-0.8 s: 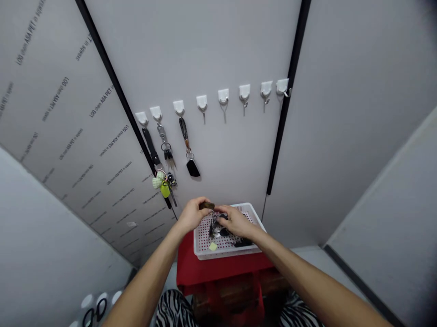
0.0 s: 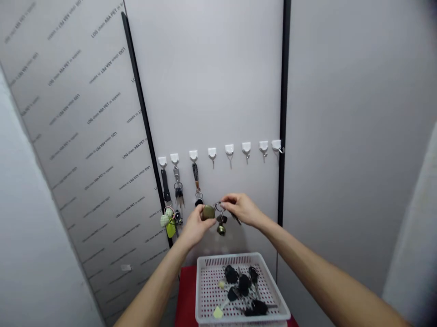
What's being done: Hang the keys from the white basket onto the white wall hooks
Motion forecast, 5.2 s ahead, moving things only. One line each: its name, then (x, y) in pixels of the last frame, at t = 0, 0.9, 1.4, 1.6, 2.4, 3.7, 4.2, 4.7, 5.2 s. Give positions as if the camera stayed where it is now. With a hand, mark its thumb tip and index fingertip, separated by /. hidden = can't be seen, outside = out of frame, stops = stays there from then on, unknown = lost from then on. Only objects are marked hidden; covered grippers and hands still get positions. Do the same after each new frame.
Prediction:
key bunch with brass trinkets: (216, 217) (214, 176) stops
black keys with red spot: hidden hidden hidden hidden (229, 275) (233, 274) (231, 250) (235, 188) (233, 170)
left hand: (214, 220)/(210, 213) (211, 174)/(208, 175) (206, 178)/(204, 177) (211, 204)/(211, 203) (227, 294)/(229, 289) (230, 267)/(233, 266) (231, 239)/(233, 243) (231, 177)/(231, 178) (227, 170)/(229, 165)
right hand: (222, 205)/(221, 207) (217, 164)/(216, 166) (230, 160)/(228, 159) (235, 187)/(234, 177) (236, 281)/(235, 278) (233, 263)/(233, 266) (235, 248)/(228, 242) (236, 180)/(233, 182) (235, 160)/(234, 164)

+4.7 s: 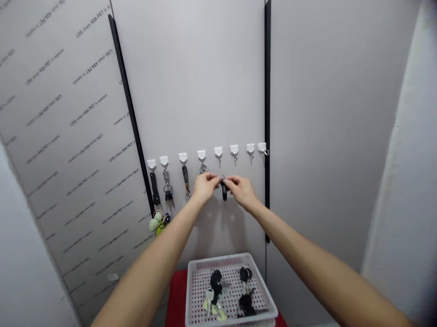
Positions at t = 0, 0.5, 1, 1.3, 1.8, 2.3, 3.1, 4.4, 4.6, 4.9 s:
black keys with red spot: (224, 189) (222, 171) (220, 175) stops
bunch of black-headed keys: (216, 277) (216, 277) (216, 277) (216, 277) (215, 282) (221, 292) (222, 274) (235, 171) stops
left hand: (219, 179)/(219, 180) (215, 172)/(218, 167) (215, 172)/(220, 168) (213, 243)/(218, 234) (209, 292)/(213, 283) (216, 298)/(220, 288) (217, 267)/(220, 269) (231, 188)/(234, 178) (214, 241)/(216, 231) (203, 278)/(210, 272)
right hand: (224, 181)/(221, 184) (223, 162)/(222, 166) (222, 167)/(222, 170) (229, 246)/(225, 239) (225, 292)/(221, 288) (223, 280)/(224, 292) (225, 272)/(218, 267) (244, 168)/(242, 169) (243, 215)/(240, 213) (231, 278)/(224, 275)

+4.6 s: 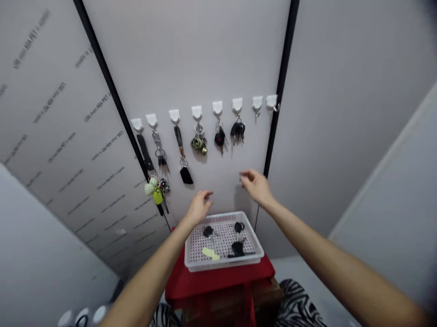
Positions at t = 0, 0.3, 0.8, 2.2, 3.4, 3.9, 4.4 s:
keys with large black heads: (238, 249) (238, 249) (235, 251) (261, 125) (255, 130) stops
small black and silver key set: (239, 227) (239, 227) (239, 227) hidden (231, 237) (238, 201) (276, 121)
black key with pale yellow tags: (208, 233) (208, 233) (201, 255) (197, 253) stops
left hand: (210, 203)/(213, 194) (200, 232)/(206, 227) (202, 243)/(206, 246) (257, 144)/(259, 125) (226, 241)/(228, 227) (243, 200)/(243, 197) (273, 133)/(275, 121)
right hand: (240, 179)/(237, 177) (225, 232)/(219, 230) (236, 249)/(231, 249) (261, 112)/(257, 119) (236, 230)/(231, 231) (244, 189)/(243, 188) (283, 111)/(280, 110)

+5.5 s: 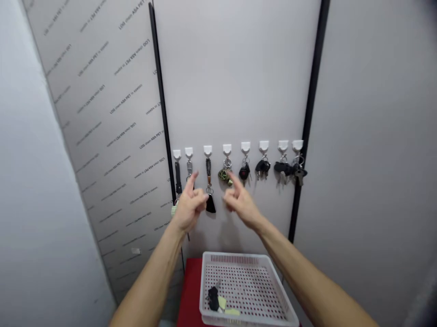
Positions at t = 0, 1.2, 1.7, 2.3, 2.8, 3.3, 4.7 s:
black strap keychain with lime fob: (178, 198) (181, 203) (182, 170) (228, 263) (222, 292) stops
keys on silver clip: (190, 170) (184, 171) (185, 146) (233, 243) (252, 276) (252, 276) hidden
braided strap with black fob: (210, 186) (204, 171) (198, 166) (242, 254) (267, 292) stops
key bunch with brass trinkets: (225, 175) (225, 175) (225, 175) (225, 175) (230, 166) (230, 164) (229, 172)
black keys with red spot: (244, 171) (244, 171) (244, 171) (244, 171) (245, 168) (239, 162) hidden
bunch of black-headed keys: (263, 167) (263, 167) (263, 167) (263, 167) (263, 167) hidden (248, 197)
left hand: (210, 199)/(201, 176) (183, 172)/(182, 173) (180, 139)/(180, 135) (230, 229)/(230, 227) (236, 173)/(227, 164) (228, 151)/(228, 153) (230, 161)/(232, 161)
right hand: (226, 202)/(226, 177) (205, 163)/(204, 168) (199, 157)/(198, 160) (240, 248)/(238, 254) (245, 171)/(249, 162) (240, 163)/(236, 160) (255, 195)/(250, 196)

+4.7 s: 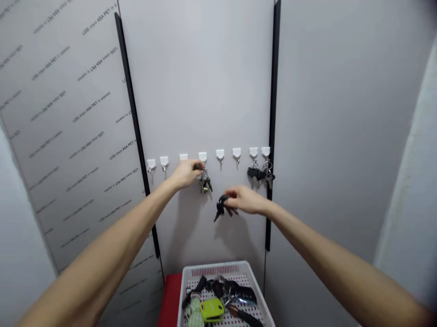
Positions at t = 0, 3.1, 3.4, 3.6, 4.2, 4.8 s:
key bunch with brass trinkets: (204, 181) (205, 293) stops
small black and silver key set: (268, 175) (225, 260) hidden hidden hidden hidden
right hand: (228, 203)/(223, 205) (231, 264)/(222, 266) (210, 240)/(210, 253) (207, 196)/(206, 223) (217, 187)/(215, 212) (201, 270)/(206, 284)

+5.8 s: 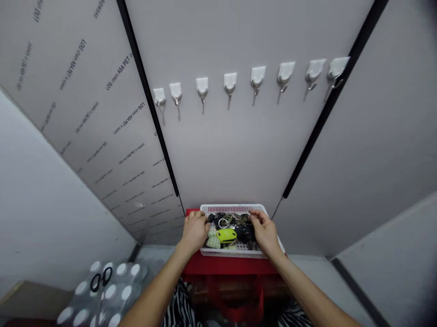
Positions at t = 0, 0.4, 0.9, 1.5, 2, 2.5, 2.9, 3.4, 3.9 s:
black strap keychain with lime fob: (220, 236) (218, 236) (215, 231) (212, 225) (181, 163) (176, 159) (176, 166) (174, 160) (174, 160)
left hand: (208, 223)/(210, 221) (209, 230)/(210, 219) (207, 218)/(207, 215) (213, 192)/(214, 187) (168, 119)/(171, 123) (156, 104)/(161, 113) (160, 124)/(163, 132) (187, 193)/(188, 189) (218, 224)/(223, 222)
right hand: (250, 215)/(247, 213) (226, 242)/(220, 229) (224, 240)/(223, 230) (209, 205)/(205, 201) (170, 141)/(172, 139) (156, 127)/(159, 131) (164, 142)/(165, 144) (226, 205)/(222, 203) (233, 227)/(229, 222)

